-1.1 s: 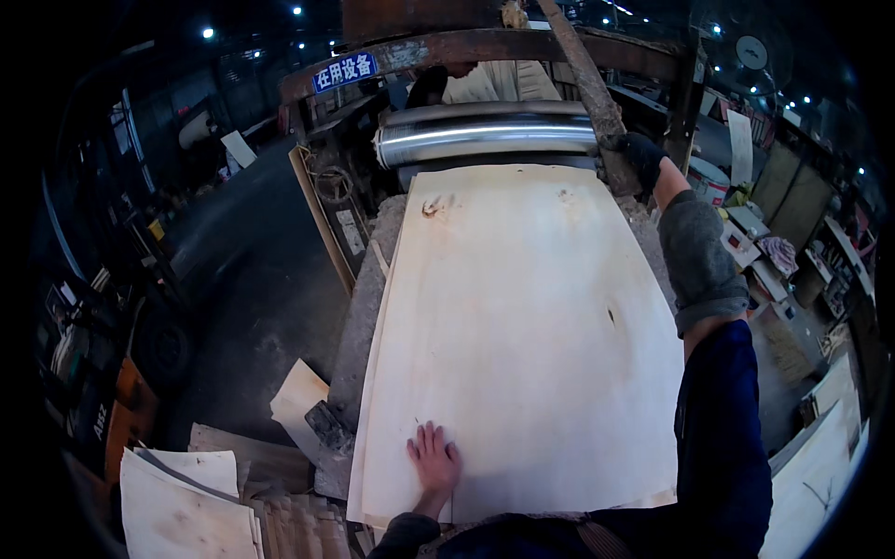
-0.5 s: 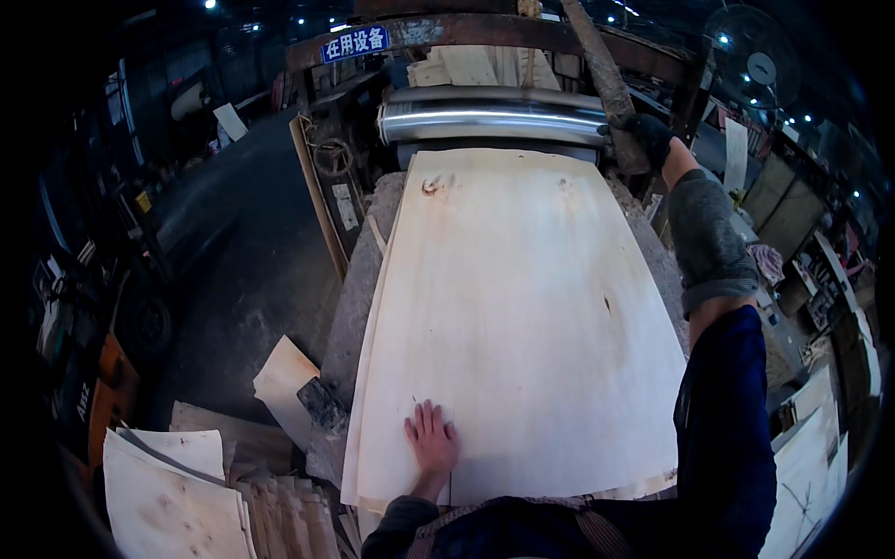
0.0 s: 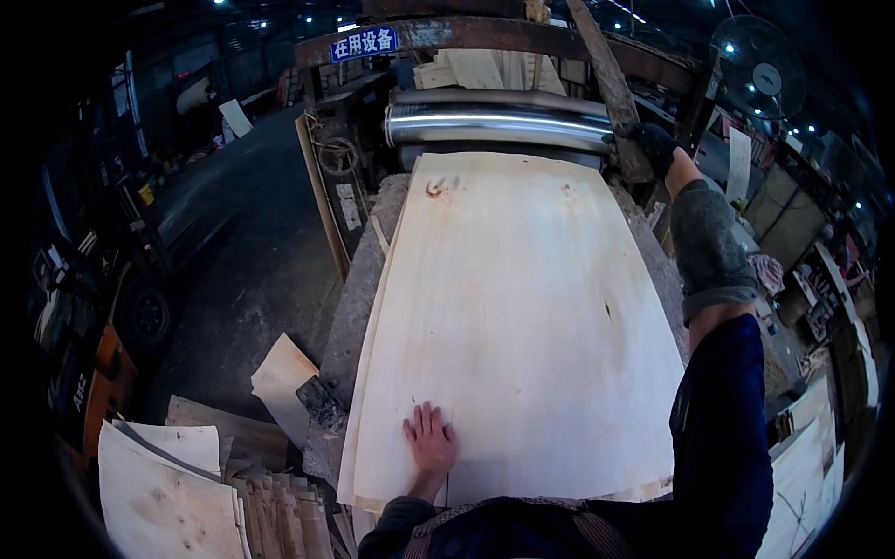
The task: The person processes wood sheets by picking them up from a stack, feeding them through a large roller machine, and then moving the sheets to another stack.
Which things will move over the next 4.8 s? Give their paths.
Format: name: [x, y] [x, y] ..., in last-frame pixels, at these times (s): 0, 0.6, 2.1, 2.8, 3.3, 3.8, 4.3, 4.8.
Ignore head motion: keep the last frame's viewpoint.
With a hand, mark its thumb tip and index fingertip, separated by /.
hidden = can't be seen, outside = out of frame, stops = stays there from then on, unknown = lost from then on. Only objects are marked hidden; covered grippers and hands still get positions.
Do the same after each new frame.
long brown wooden plank: [610, 81] [612, 80] [752, 344] [707, 377] [714, 398] stops
right hand: [653, 144]/[645, 150] [657, 147]/[649, 153] [727, 487]/[722, 476] [690, 478]/[689, 474] outside outside unknown

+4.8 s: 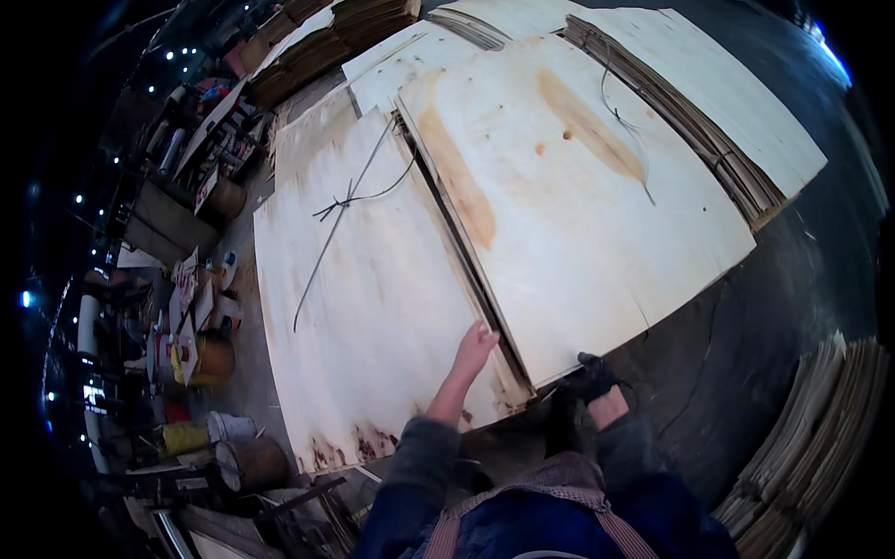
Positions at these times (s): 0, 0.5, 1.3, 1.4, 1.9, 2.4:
pale veneer sheets with two orange streaks: [566, 189] [566, 198] [511, 360] [517, 366] [527, 432] [428, 527]
left hand: [496, 334]/[482, 320] [525, 283]/[526, 285] [368, 546]/[367, 531] [379, 552]/[376, 538] outside outside
right hand: [575, 354]/[568, 351] [594, 373]/[588, 367] [688, 424]/[699, 413] [682, 426]/[680, 422] [734, 508]/[733, 501] outside

